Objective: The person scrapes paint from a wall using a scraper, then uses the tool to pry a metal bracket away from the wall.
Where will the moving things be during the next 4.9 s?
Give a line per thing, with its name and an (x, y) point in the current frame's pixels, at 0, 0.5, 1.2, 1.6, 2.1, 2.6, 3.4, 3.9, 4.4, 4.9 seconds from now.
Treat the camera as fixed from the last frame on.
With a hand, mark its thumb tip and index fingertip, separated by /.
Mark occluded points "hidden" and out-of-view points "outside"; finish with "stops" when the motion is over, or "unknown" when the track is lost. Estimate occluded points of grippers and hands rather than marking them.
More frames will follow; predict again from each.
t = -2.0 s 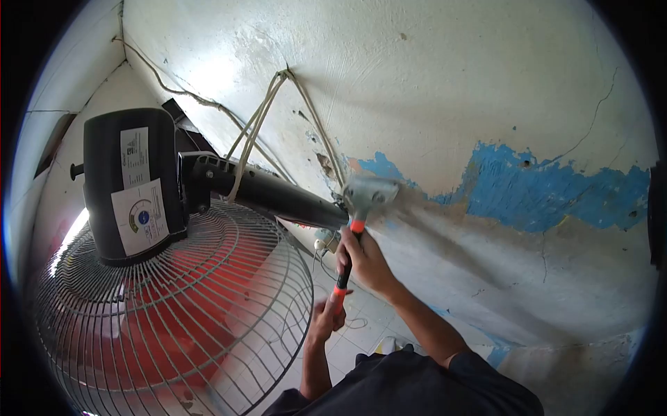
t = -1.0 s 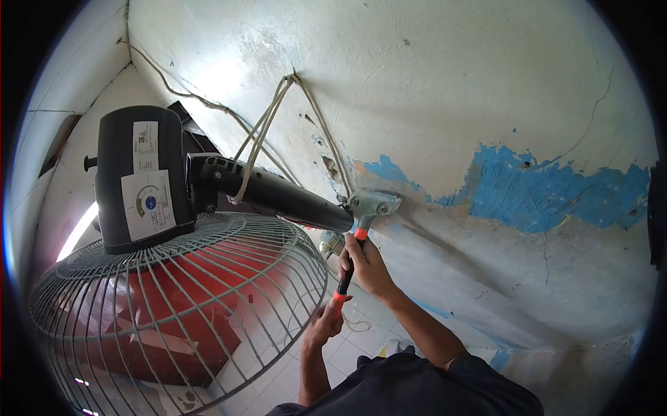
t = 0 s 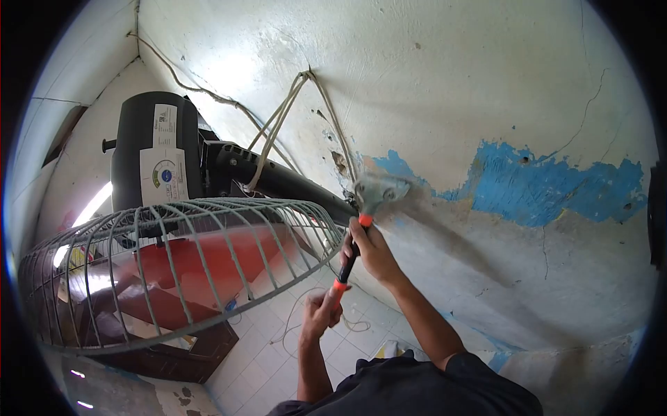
paint scraper with red and black handle: (363, 229) (364, 226) (377, 250) (416, 261) (417, 263) (422, 261) (411, 261) (406, 253) (400, 244) (406, 251)
left hand: (334, 288)/(348, 289) (337, 284)/(351, 286) (346, 301)/(363, 307) (371, 319)/(379, 337) (378, 317)/(380, 339) (385, 317)/(386, 344) (373, 317)/(380, 336) (365, 310)/(376, 323) (360, 299)/(367, 319) (368, 306)/(375, 324)
right hand: (355, 222)/(350, 241) (356, 219)/(352, 235) (373, 243)/(368, 257) (415, 255)/(407, 266) (424, 255)/(406, 256) (432, 249)/(412, 261) (417, 250)/(401, 263) (409, 244)/(395, 258) (403, 230)/(391, 246) (408, 239)/(396, 253)

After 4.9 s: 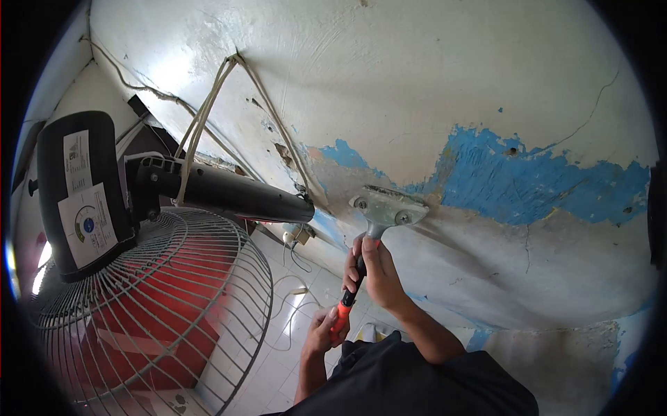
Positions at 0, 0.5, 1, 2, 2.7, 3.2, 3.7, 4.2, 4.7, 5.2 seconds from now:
paint scraper with red and black handle: (368, 250) (377, 254) (381, 251) (390, 252) (391, 248) (379, 250) (381, 257) (380, 250) (372, 256) (364, 246)
left hand: (333, 309)/(343, 327) (343, 310)/(352, 328) (343, 310)/(353, 330) (362, 320)/(379, 313) (353, 316)/(365, 335) (343, 318)/(365, 313) (349, 317)/(370, 313) (350, 315)/(372, 309) (345, 319)/(368, 314) (334, 305)/(356, 301)
right hand: (367, 240)/(355, 255) (380, 241)/(367, 256) (385, 237)/(371, 255) (395, 240)/(380, 260) (398, 240)/(379, 260) (380, 239)/(368, 258) (382, 241)/(369, 259) (378, 234)/(367, 254) (371, 243)/(362, 263) (367, 232)/(354, 251)

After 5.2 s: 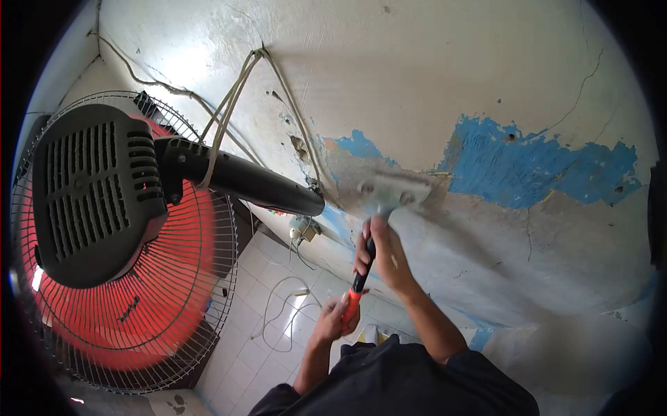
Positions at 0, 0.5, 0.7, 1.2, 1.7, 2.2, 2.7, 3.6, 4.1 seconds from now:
paint scraper with red and black handle: (374, 235) (377, 209) (365, 235) (376, 230) (390, 215) (400, 219) (397, 236) (368, 239) (356, 231)
left hand: (344, 294)/(364, 292) (332, 273)/(353, 272) (332, 285)/(352, 285) (338, 289)/(357, 288) (352, 283)/(373, 280) (360, 286)/(381, 285) (361, 296)/(381, 295) (341, 299)/(364, 300) (329, 285)/(354, 290)
right hand: (379, 218)/(366, 237) (382, 193)/(363, 214) (364, 220)/(355, 234) (379, 218)/(365, 234) (395, 200)/(379, 221) (409, 204)/(393, 225) (404, 220)/(390, 240) (368, 225)/(360, 239) (353, 215)/(347, 231)

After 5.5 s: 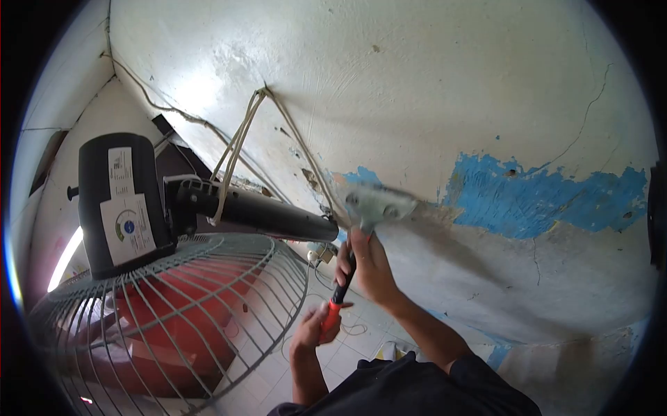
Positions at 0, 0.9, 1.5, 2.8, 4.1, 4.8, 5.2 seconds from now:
paint scraper with red and black handle: (359, 243) (353, 235) (356, 256) (349, 251) (339, 233) (346, 243) (349, 243)
left hand: (323, 302)/(349, 303) (321, 298)/(348, 299) (327, 309)/(351, 315) (324, 306)/(350, 310) (325, 298)/(357, 304) (327, 303)/(357, 313) (328, 303)/(359, 315)
right hand: (356, 231)/(350, 247) (353, 221)/(344, 238) (348, 244)/(343, 259) (344, 234)/(341, 251) (332, 217)/(332, 237) (339, 228)/(337, 249) (340, 224)/(338, 252)

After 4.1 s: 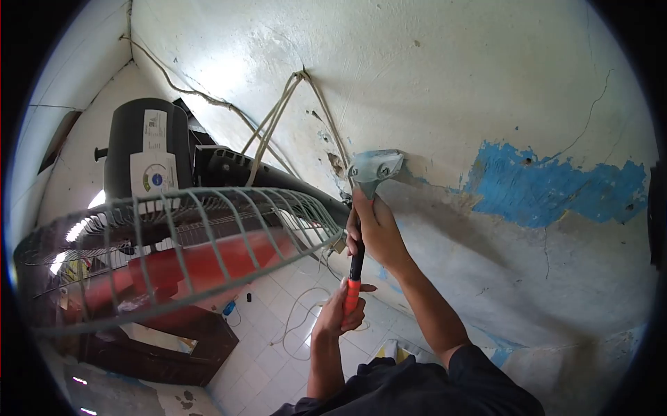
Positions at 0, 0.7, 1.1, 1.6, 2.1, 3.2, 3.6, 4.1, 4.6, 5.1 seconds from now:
paint scraper with red and black handle: (362, 216) (368, 227) (370, 227) (366, 207) (359, 182) (368, 235) (367, 235) (358, 214) (363, 223) (364, 228)
left hand: (342, 282)/(372, 291) (343, 287)/(372, 300) (344, 287)/(373, 301) (338, 273)/(371, 288) (335, 257)/(373, 271) (342, 289)/(372, 302) (340, 292)/(370, 303) (331, 277)/(364, 289) (335, 287)/(366, 299) (337, 288)/(367, 299)
right hand: (359, 198)/(356, 219) (364, 210)/(360, 231) (366, 206)/(361, 234) (360, 186)/(354, 216) (352, 153)/(349, 184) (362, 215)/(357, 234) (362, 216)/(359, 236) (349, 193)/(348, 220) (356, 207)/(353, 227) (358, 207)/(354, 232)

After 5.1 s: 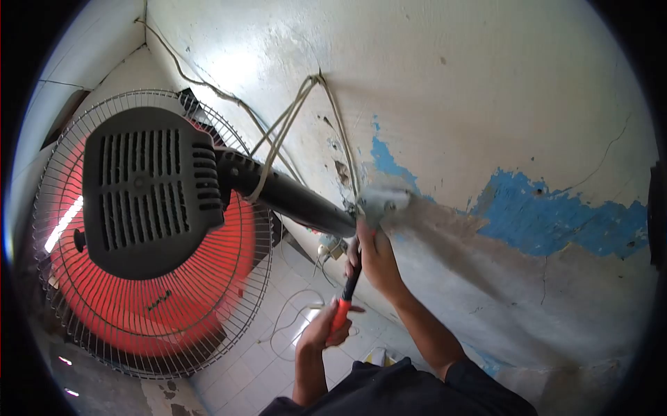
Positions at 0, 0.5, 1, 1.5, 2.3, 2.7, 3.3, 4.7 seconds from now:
paint scraper with red and black handle: (366, 240) (358, 233) (364, 242) (359, 222) (364, 226) (365, 227) (372, 226) (365, 219)
left hand: (333, 297)/(362, 311) (326, 290)/(356, 302) (330, 296)/(360, 311) (321, 284)/(353, 298) (313, 293)/(325, 278) (318, 291)/(331, 286) (321, 288)/(336, 283) (318, 283)/(330, 282)
right hand: (362, 220)/(356, 244) (355, 214)/(350, 239) (359, 224)/(353, 247) (355, 204)/(349, 230) (365, 212)/(353, 229) (364, 213)/(353, 229) (373, 209)/(359, 231) (364, 205)/(353, 234)

